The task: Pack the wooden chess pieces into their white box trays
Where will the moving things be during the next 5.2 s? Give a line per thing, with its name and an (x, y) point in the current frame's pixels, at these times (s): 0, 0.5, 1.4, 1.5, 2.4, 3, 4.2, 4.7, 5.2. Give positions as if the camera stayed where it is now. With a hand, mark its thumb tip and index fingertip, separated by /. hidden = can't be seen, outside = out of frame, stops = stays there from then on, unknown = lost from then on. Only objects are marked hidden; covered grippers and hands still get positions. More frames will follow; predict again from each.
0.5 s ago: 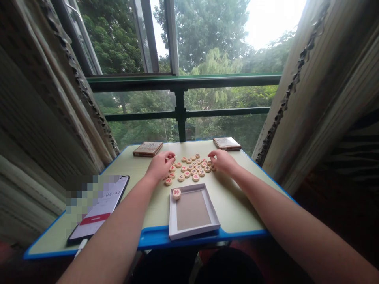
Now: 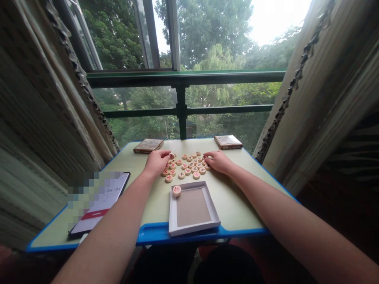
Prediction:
round wooden chess piece with red character: hidden hidden (194, 201) (192, 204) (179, 225) stops
round wooden chess piece with red character: (172, 155) (171, 156) (170, 153) (170, 153) (189, 158) (195, 199) (179, 214) stops
left hand: (174, 156)/(173, 152) (173, 155)/(171, 153) (171, 152)/(170, 151) (170, 152)/(169, 152) (186, 154)/(187, 154) (161, 145)/(162, 147) (166, 148)/(167, 151) (175, 161)/(182, 160) (165, 159)/(169, 157)
right hand: (205, 157)/(203, 156) (206, 154)/(205, 150) (192, 202)/(192, 198) (191, 207)/(192, 202) (190, 165)/(189, 160) (201, 204)/(194, 203) (185, 211)/(180, 212) (208, 156)/(202, 156) (219, 157)/(210, 155)

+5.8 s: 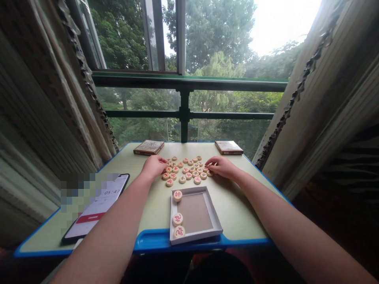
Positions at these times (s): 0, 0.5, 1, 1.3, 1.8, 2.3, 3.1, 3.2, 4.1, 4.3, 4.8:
round wooden chess piece with red character: hidden hidden hidden hidden hidden hidden hidden hidden (198, 156) (197, 160) (193, 184)
left hand: (170, 166)/(169, 163) (169, 169)/(166, 164) (176, 177)/(173, 174) (171, 176)/(178, 172) (176, 175)/(176, 174) (169, 183)/(167, 181) (190, 174)/(178, 157) (189, 165)/(177, 155) (199, 165)/(194, 156) (198, 164)/(197, 158) (182, 169)/(187, 164)
right hand: (210, 167)/(205, 166) (205, 168)/(204, 167) (203, 167)/(202, 167) (203, 167)/(202, 168) (203, 167)/(201, 169) (206, 166)/(203, 167) (216, 175)/(210, 164) (208, 167)/(203, 160) (200, 153)/(196, 158) (199, 157)/(195, 162) (192, 183)/(189, 177)

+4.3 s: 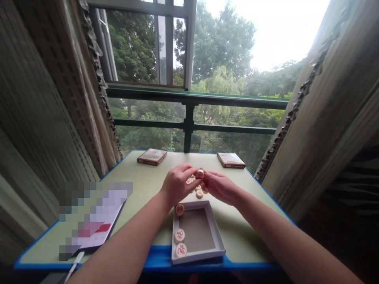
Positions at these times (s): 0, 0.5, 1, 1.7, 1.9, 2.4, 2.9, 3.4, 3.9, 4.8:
round wooden chess piece with red character: (179, 236) (179, 236) (179, 236) (179, 236) (179, 236) (179, 236) (175, 237) (178, 221) (176, 223) (175, 223)
round wooden chess piece with red character: (200, 174) (196, 198) (193, 224) (182, 221) (180, 223) (177, 223) (174, 225) hidden hidden hidden
left hand: (201, 178)/(200, 172) (186, 183)/(190, 178) (177, 197)/(179, 194) (181, 194)/(180, 203) (182, 193)/(180, 203) (177, 186)/(180, 200) (174, 184)/(178, 197) stops
right hand: (203, 172)/(198, 176) (195, 198)/(192, 191) (198, 225)/(194, 222) (188, 224)/(189, 224) (186, 224)/(186, 225) (184, 222)/(189, 230) (181, 239)/(178, 238) (179, 227)/(180, 217) (178, 230)/(180, 219) (180, 249)/(177, 242)

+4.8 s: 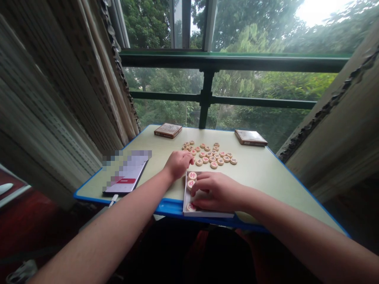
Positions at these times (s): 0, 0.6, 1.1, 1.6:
round wooden chess piece with red character: (191, 207) (194, 200) (192, 196) (190, 197)

